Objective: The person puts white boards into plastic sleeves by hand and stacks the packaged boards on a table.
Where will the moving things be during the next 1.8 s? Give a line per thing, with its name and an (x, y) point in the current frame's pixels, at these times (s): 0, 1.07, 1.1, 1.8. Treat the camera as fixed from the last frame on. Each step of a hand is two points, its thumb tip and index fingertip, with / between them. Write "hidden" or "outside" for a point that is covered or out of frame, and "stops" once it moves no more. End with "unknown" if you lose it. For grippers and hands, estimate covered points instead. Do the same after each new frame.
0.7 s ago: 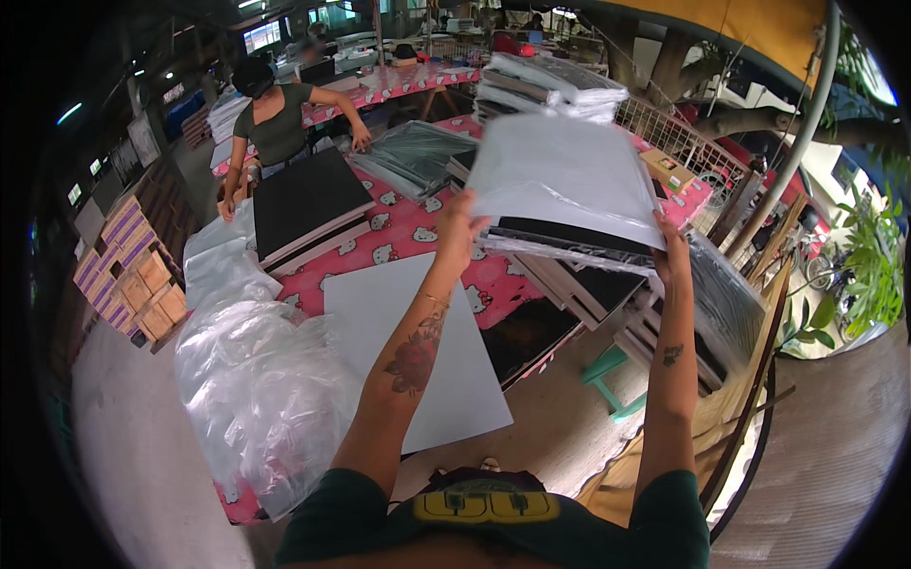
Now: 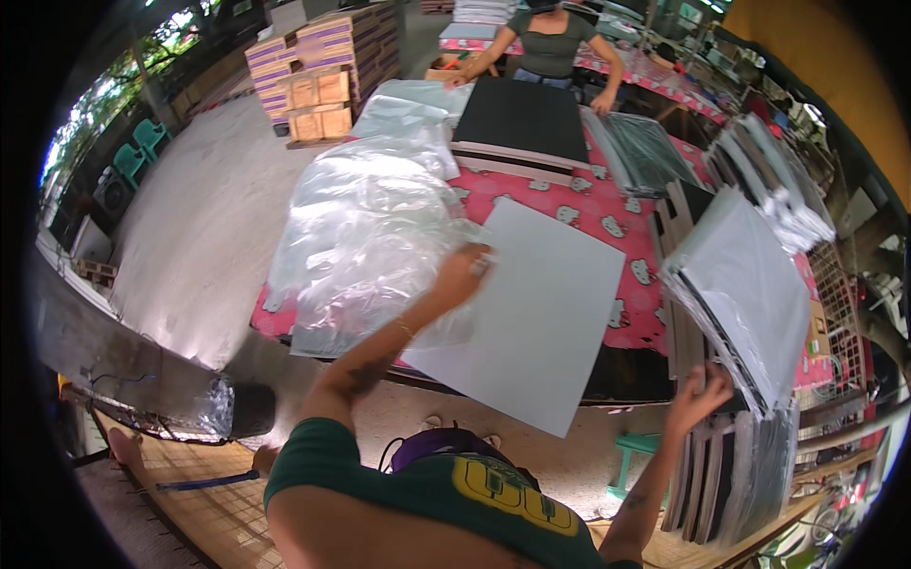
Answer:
empty clear plastic sleeve: (424, 292) (450, 304) (464, 308) (486, 313)
left hand: (499, 266)/(499, 252) (467, 282)/(467, 268) (473, 282)/(473, 272) (424, 235)/(425, 228)
right hand: (700, 372)/(714, 370) (510, 299)/(522, 287) (521, 309)/(532, 300) (579, 365)/(575, 366)

